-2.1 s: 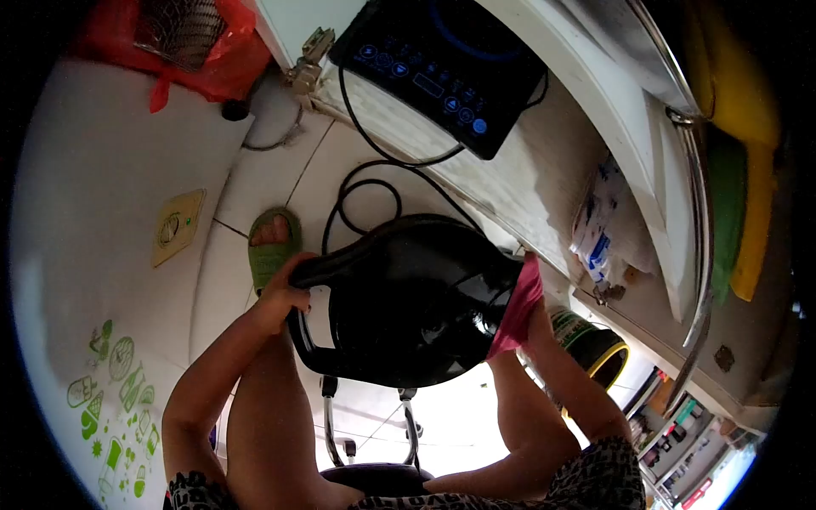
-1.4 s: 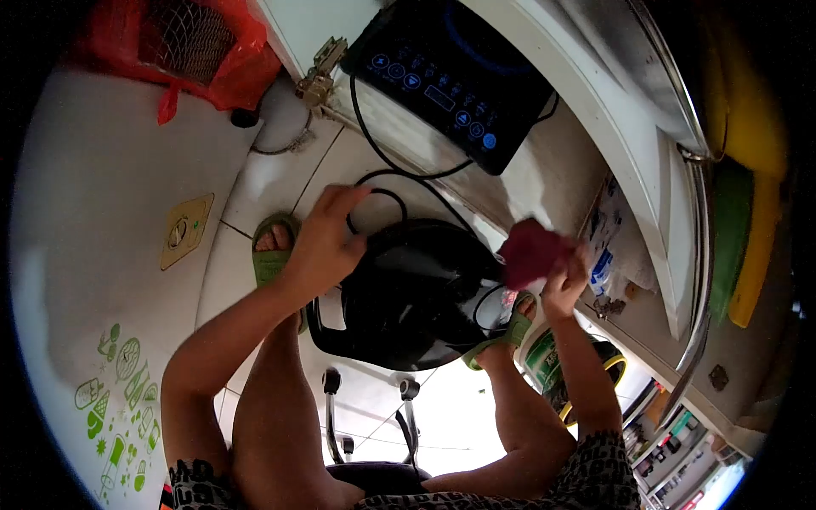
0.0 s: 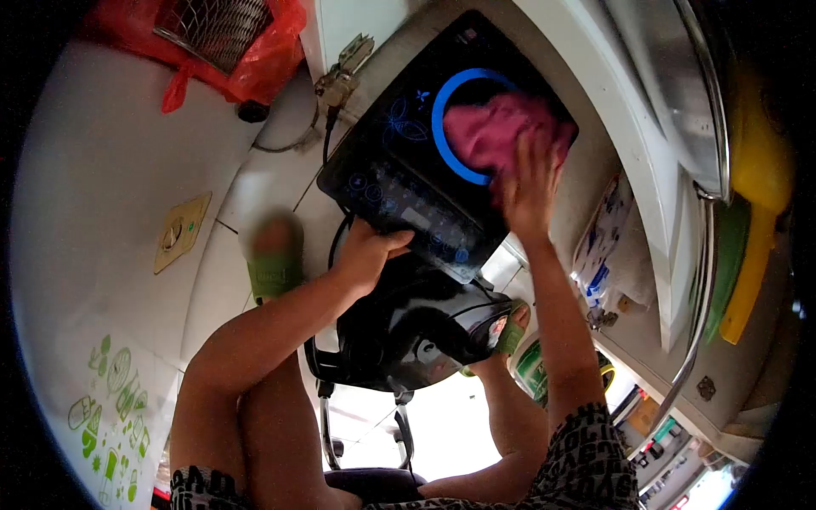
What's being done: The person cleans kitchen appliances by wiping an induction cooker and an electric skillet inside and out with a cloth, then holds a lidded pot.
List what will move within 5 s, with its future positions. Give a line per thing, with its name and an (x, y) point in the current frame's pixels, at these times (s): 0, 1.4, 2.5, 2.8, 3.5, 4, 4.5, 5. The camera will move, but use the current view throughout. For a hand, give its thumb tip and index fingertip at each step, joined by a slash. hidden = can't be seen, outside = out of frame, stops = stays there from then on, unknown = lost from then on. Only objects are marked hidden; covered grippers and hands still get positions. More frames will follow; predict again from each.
black induction cooker: (449, 147) (450, 132) (464, 129) (459, 130) (458, 132) (466, 129) (480, 218) (477, 506)
pink cloth: (504, 133) (521, 129) (471, 197) (542, 135) (508, 83) (504, 161) (507, 244) (450, 410)
left hand: (409, 233)/(390, 202) (412, 211)/(393, 186) (416, 206)/(399, 178) (417, 199)/(407, 177) (417, 204)/(404, 177) (411, 178)/(413, 174) (456, 282)/(427, 235) outside
right hand: (505, 167)/(523, 131) (513, 147)/(541, 126) (439, 248)/(465, 210) (528, 119)/(552, 106) (468, 51)/(482, 30) (479, 175)/(508, 152) (517, 242)/(536, 238) (485, 398)/(466, 382)

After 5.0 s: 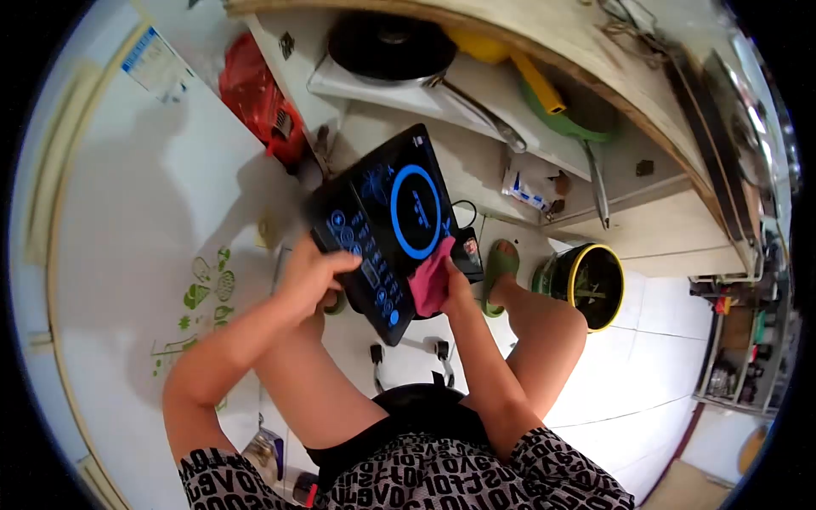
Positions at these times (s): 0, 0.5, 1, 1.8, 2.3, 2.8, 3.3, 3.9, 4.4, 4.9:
black induction cooker: (388, 227) (499, 367) (450, 380) (424, 383) (435, 383) (438, 373) (427, 379) (413, 383) (405, 381) (418, 374)
pink cloth: (431, 278) (526, 383) (526, 404) (468, 378) (472, 384) (517, 374) (498, 324) (438, 333) (377, 353) (405, 394)
left hand: (357, 258)/(346, 231) (359, 423)/(366, 397) (372, 430)/(379, 439) (380, 345)/(365, 318) (393, 352)/(387, 327) (395, 351)/(387, 323) (378, 357)/(370, 332) (344, 370)/(313, 351) (341, 366)/(313, 346) (319, 354)/(316, 338)
right hand: (445, 256)/(432, 254) (600, 328)/(555, 305) (565, 345)/(529, 338) (436, 409)/(438, 383) (441, 402)/(446, 375) (531, 362)/(532, 337) (482, 288)/(481, 277) (414, 304)/(416, 297) (360, 335)/(358, 324) (380, 391)/(366, 382)

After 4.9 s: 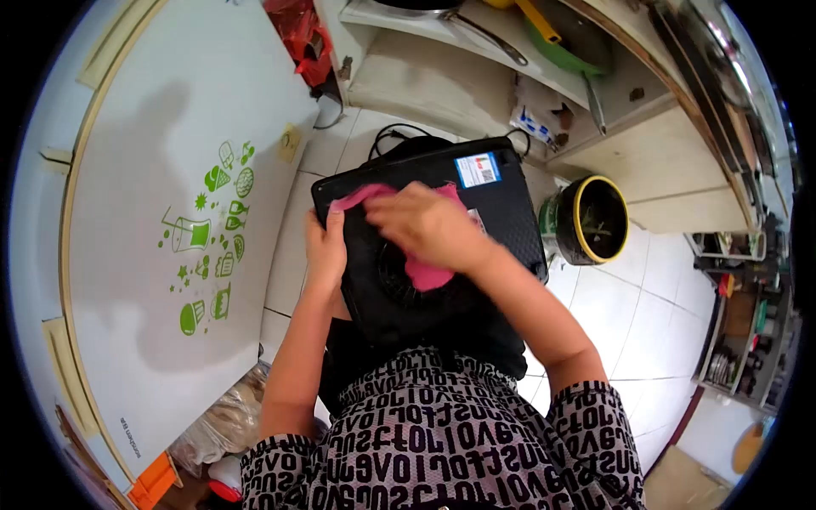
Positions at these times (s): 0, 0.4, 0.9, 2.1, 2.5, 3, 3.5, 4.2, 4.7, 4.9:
black induction cooker: (431, 240) (432, 240) (436, 238) (440, 245) (439, 241) (436, 246) (447, 247) (454, 246) stops
pink cloth: (418, 235) (478, 283) (525, 255) (394, 227) (372, 221) (359, 297) (362, 279) (377, 298) (377, 259) (372, 319)
left hand: (334, 202)/(331, 202) (336, 192)/(330, 195) (335, 200)/(331, 206) (316, 222)/(311, 209) (399, 230)/(373, 206) (365, 319)/(344, 280) (366, 303)/(352, 298) (382, 320)/(371, 314) (374, 270)/(356, 234) (386, 351)/(374, 342)
right hand: (393, 231)/(380, 217) (460, 305)/(448, 289) (544, 252)/(544, 240) (347, 245)/(320, 226) (427, 167)/(428, 150) (427, 169)/(433, 158) (441, 169)/(450, 161) stops

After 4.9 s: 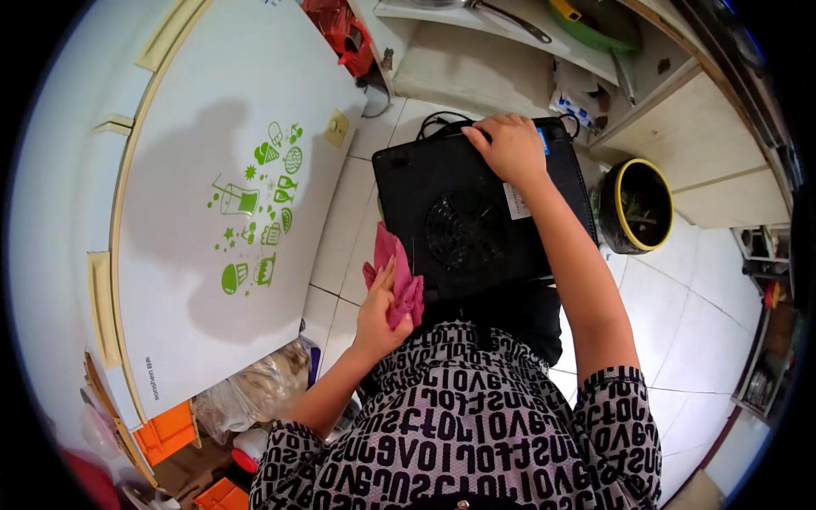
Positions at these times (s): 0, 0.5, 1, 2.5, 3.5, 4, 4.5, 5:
black induction cooker: (482, 212) (479, 209) (482, 207) (494, 193) (473, 192) (471, 194) (466, 201) (462, 198)
pink cloth: (395, 275) (440, 269) (459, 269) (582, 213) (552, 165) (565, 199) (502, 120) (567, 234)
left hand: (407, 309)/(396, 298) (436, 309)/(427, 312) (472, 292)/(461, 289) (519, 139)/(506, 117) (508, 138)/(494, 115) (508, 135)/(494, 112) (476, 122)/(468, 119) (477, 115)/(466, 119)
right hand: (467, 131)/(480, 128) (472, 131)/(481, 128) (472, 129)/(481, 126) (594, 222)/(580, 205) (557, 146)/(552, 144) (564, 178)/(564, 175) (496, 117)/(500, 114) (564, 254)/(568, 233)

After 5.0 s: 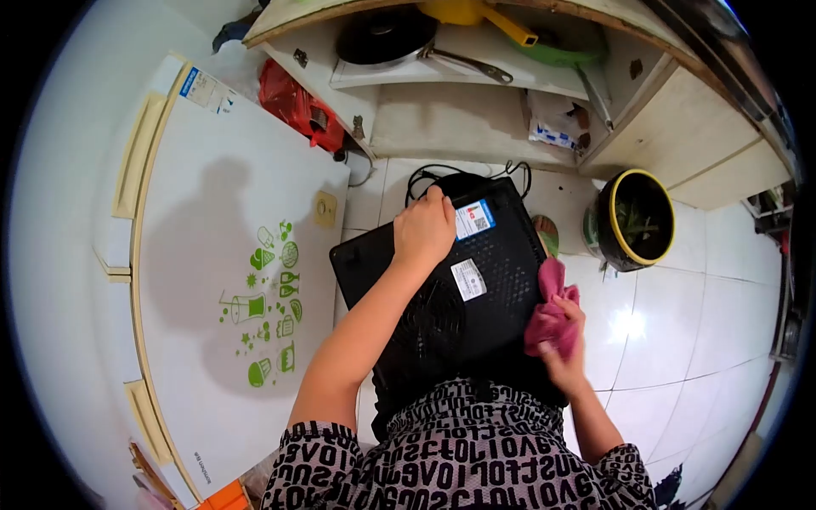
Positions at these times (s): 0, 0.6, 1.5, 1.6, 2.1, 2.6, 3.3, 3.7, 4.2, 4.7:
pink cloth: (551, 314) (516, 309) (476, 243) (509, 242) (450, 266) (406, 264) (427, 275) (484, 241) (451, 344) (429, 386)
left hand: (446, 201)/(437, 206) (444, 197)/(433, 195) (429, 197)/(431, 203) (426, 199)/(427, 204) (428, 195)/(429, 197) (362, 305)/(349, 295) (365, 296)/(367, 296) (364, 304)/(367, 305) stops
right hand: (548, 336)/(553, 309) (501, 347)/(501, 321) (485, 252)/(476, 231) (520, 254)/(516, 228) (460, 287)/(445, 257) (419, 281)/(401, 249) (435, 299)/(419, 276) (490, 251)/(485, 231) (471, 363)/(453, 348) (435, 398)/(420, 393)

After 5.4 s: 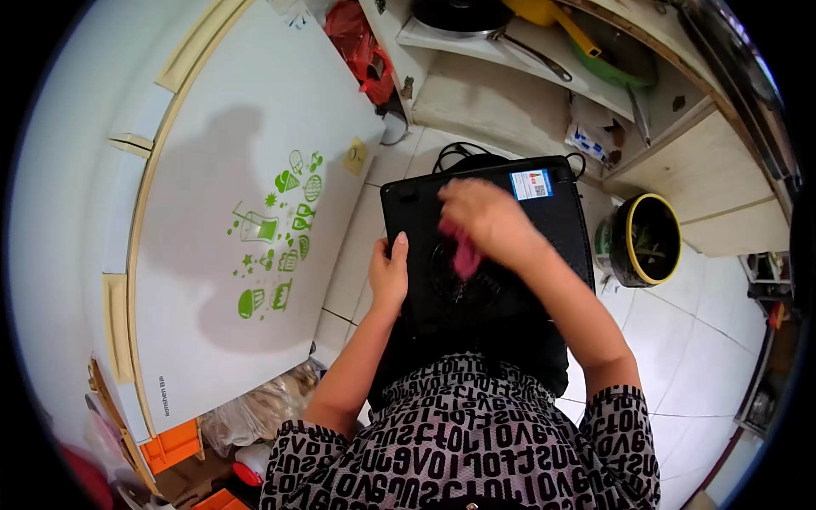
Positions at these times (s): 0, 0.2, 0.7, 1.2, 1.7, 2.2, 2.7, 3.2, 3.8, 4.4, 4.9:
black induction cooker: (487, 247) (484, 248) (487, 246) (484, 245) (484, 245) (479, 248) (476, 247) (458, 254) (462, 250) (440, 259) (453, 255)
pink cloth: (462, 247) (516, 204) (517, 175) (424, 237) (444, 259) (528, 207) (530, 270) (421, 331) (367, 254) (364, 282) (370, 302)
left hand: (401, 235)/(399, 244) (399, 237)/(397, 246) (403, 232)/(403, 242) (399, 233)/(398, 244) (398, 232)/(398, 242) (395, 237)/(396, 246) (398, 238)/(390, 245) (371, 260)/(374, 266) (367, 265)/(376, 264) (382, 306)/(378, 306) (386, 313)/(379, 309)
right hand: (465, 224)/(454, 211) (533, 195)/(533, 181) (527, 170)/(534, 145) (437, 241)/(417, 209) (456, 261)/(449, 235) (535, 224)/(537, 200) (541, 289)/(538, 259) (451, 343)/(433, 328) (366, 231)/(358, 224) (366, 260)/(360, 253) (388, 287)/(374, 281)

